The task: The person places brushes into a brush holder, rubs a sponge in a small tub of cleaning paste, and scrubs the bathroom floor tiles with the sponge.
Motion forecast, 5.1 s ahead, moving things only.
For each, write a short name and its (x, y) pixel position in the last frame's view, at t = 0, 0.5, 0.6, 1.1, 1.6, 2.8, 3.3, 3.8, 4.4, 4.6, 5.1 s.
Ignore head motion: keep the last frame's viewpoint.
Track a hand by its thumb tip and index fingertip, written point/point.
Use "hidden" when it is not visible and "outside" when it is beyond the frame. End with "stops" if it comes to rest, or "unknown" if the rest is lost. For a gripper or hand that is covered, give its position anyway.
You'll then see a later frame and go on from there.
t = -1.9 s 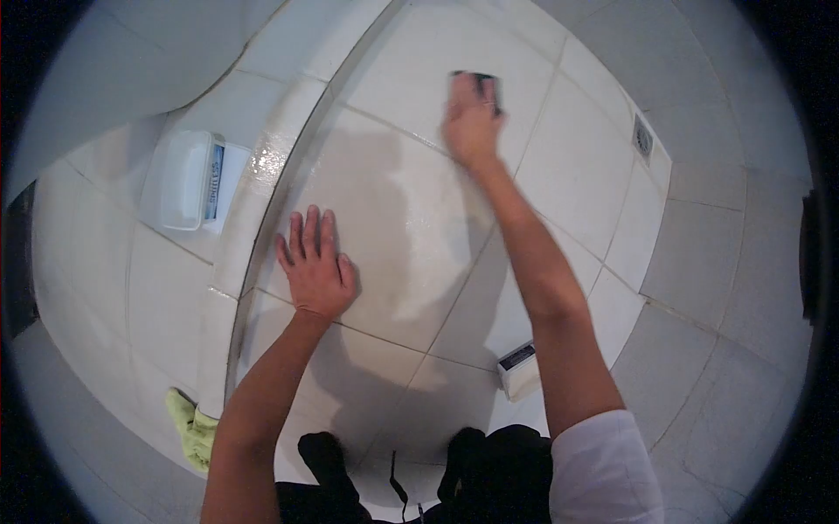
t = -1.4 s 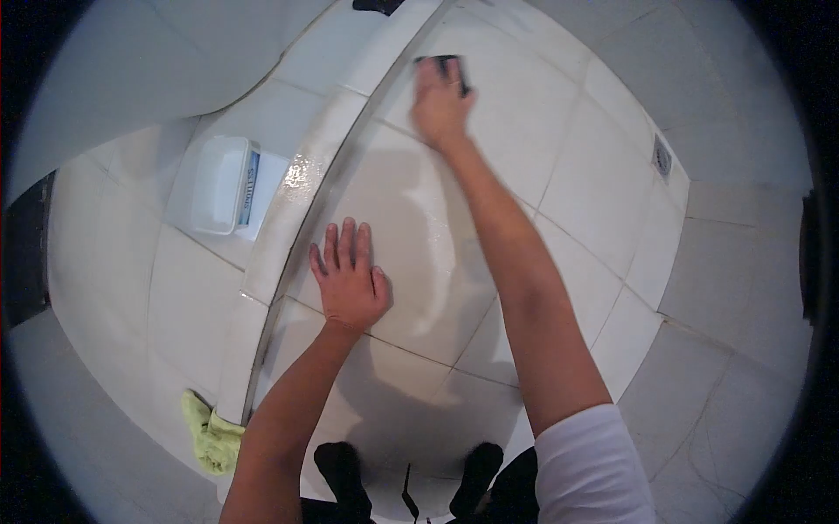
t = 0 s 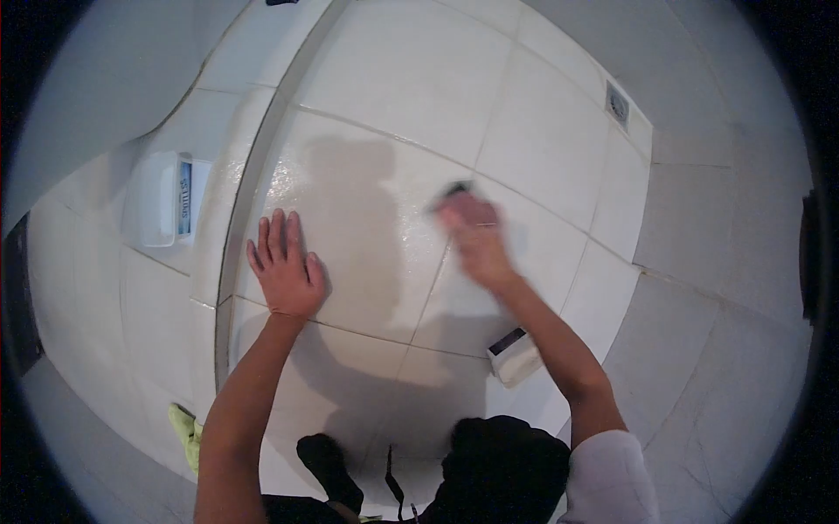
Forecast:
dark green scouring sponge: (458, 202) (418, 176) (516, 190) (343, 172) (551, 198) (611, 288) (576, 280) (618, 312) (632, 290) (676, 321) (662, 300)
right hand: (462, 239)/(440, 210) (398, 222)/(400, 176) (488, 221)/(502, 186) (325, 228)/(319, 186) (522, 213)/(544, 192) (595, 296)/(605, 280) (561, 306)/(564, 276) (603, 312)/(616, 299) (622, 294)/(633, 281) (656, 326)/(673, 315) (653, 308)/(664, 294)

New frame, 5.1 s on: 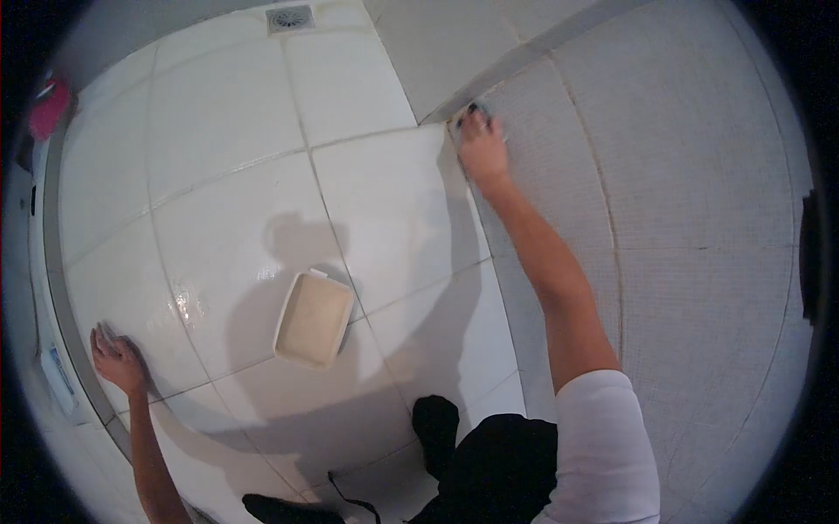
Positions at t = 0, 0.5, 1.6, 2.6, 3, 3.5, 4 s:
dark green scouring sponge: (478, 123) (478, 151) (455, 271) (330, 312) (317, 308) (323, 331) (324, 352)
left hand: (115, 340)/(96, 324) (162, 318)/(155, 284) (268, 343)/(271, 330) (278, 348)/(279, 332) (281, 350)/(280, 326) (276, 349)/(282, 327) (271, 344)/(278, 323)
right hand: (475, 141)/(474, 116) (472, 168)/(471, 146) (448, 288)/(458, 256) (328, 312)/(329, 317) (315, 304)/(310, 309) (325, 341)/(321, 332) (347, 365)/(318, 357)

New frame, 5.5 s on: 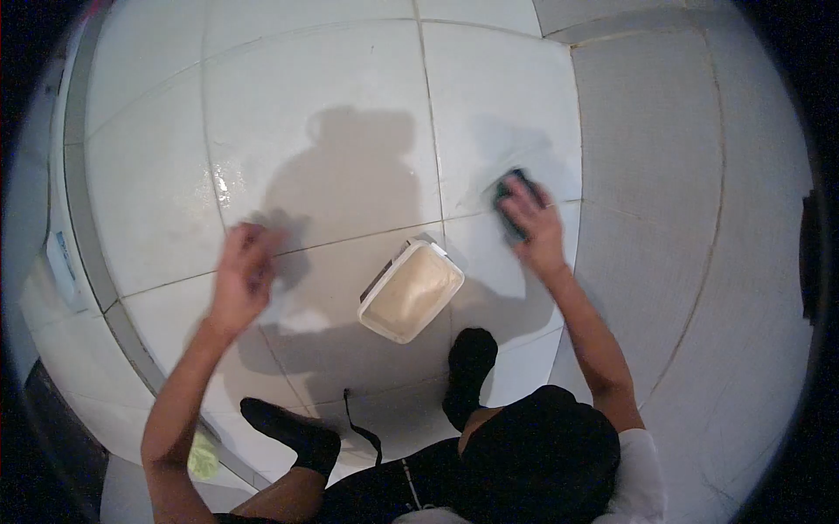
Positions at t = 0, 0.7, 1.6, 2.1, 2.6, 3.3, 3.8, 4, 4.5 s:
dark green scouring sponge: (519, 203) (469, 82) (565, 117) (446, 188) (513, 136) (502, 62) (475, 54) (510, 129) (471, 64)
left hand: (259, 267)/(278, 235) (216, 226)/(220, 195) (215, 226)/(218, 195) (214, 231)/(215, 200) (214, 234)/(215, 202) (213, 230)/(212, 200) (216, 233)/(214, 200) stops
right hand: (517, 232)/(504, 199) (460, 105)/(449, 79) (556, 122)/(562, 101) (459, 209)/(433, 194) (510, 163)/(497, 138) (499, 89)/(489, 67) (469, 76)/(452, 53) (505, 154)/(493, 135) (467, 85)/(448, 62)

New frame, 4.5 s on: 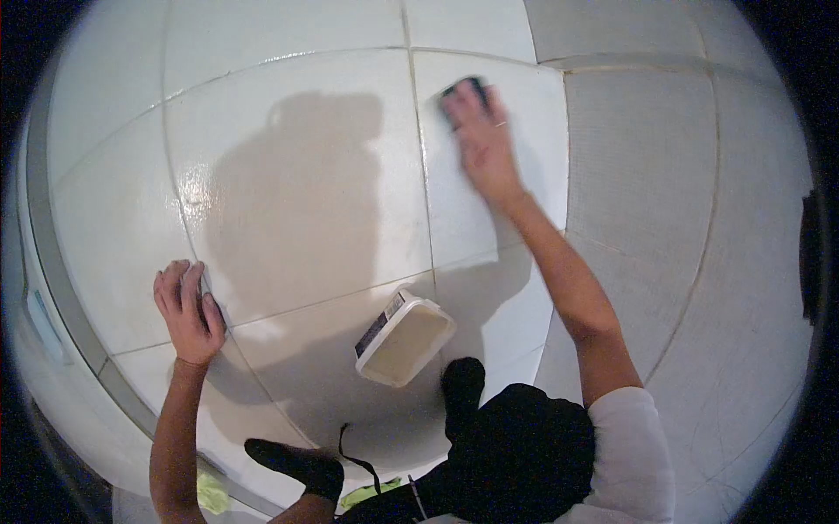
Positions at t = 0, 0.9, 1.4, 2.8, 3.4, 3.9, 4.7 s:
dark green scouring sponge: (465, 102) (374, 40) (218, 160) (340, 228) (433, 165) (103, 167) (282, 50)
left hand: (205, 299)/(196, 267) (204, 301)/(194, 265) (295, 158)/(226, 125) (375, 254)/(365, 201) (455, 211)/(461, 158) (121, 163)/(98, 146) (319, 80)/(308, 39)
right hand: (460, 125)/(440, 100) (345, 73)/(361, 32) (449, 137)/(448, 100) (475, 139)/(484, 99) (480, 138)/(485, 98) stops

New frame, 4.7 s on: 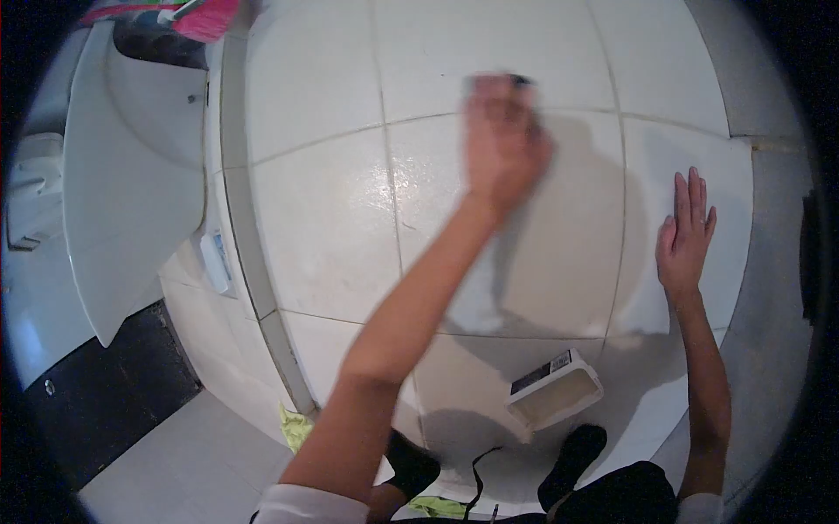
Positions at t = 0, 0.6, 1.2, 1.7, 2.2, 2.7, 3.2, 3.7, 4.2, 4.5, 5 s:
dark green scouring sponge: (502, 98) (263, 202) (334, 227) (296, 167) (338, 232) (408, 274) (450, 151) (363, 100) (292, 99) (444, 32) (338, 77)
left hand: (538, 134)/(525, 92) (280, 214)/(263, 190) (358, 246)/(345, 216) (323, 176)/(305, 152) (371, 242)/(345, 212) (414, 283)/(405, 249) (473, 187)/(470, 148) (387, 118)/(374, 90) (313, 99)/(300, 82) (458, 51)/(460, 28) (371, 86)/(350, 59)

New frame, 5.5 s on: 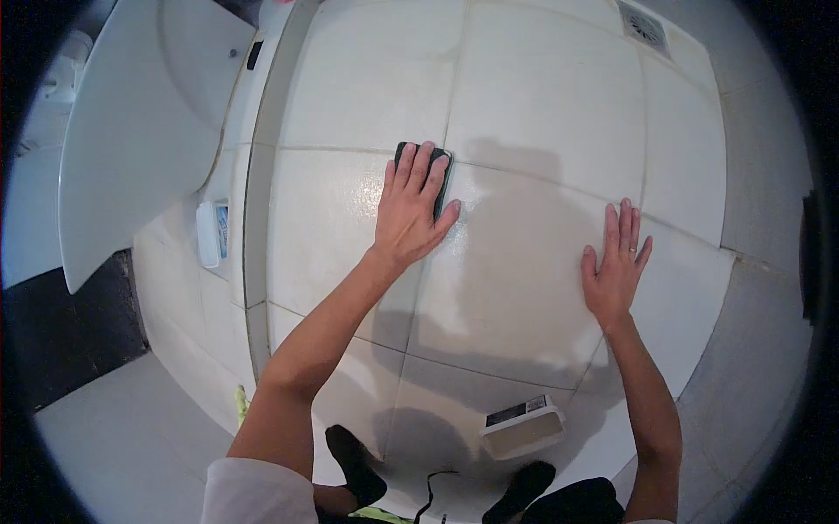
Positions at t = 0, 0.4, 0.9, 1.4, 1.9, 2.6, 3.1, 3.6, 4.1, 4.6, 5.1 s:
dark green scouring sponge: (422, 172) (472, 69) (287, 160) (408, 127) (350, 171) (281, 247) (288, 152) (279, 282) (276, 82) (257, 231) (263, 113)
left hand: (451, 186)/(443, 146) (496, 95)/(493, 70) (303, 172)/(299, 145) (418, 151)/(422, 120) (371, 194)/(364, 160) (297, 259)/(282, 233) (302, 162)/(292, 137) (291, 301)/(292, 272) (284, 106)/(295, 85) (264, 261)/(263, 241) (273, 134)/(270, 113)

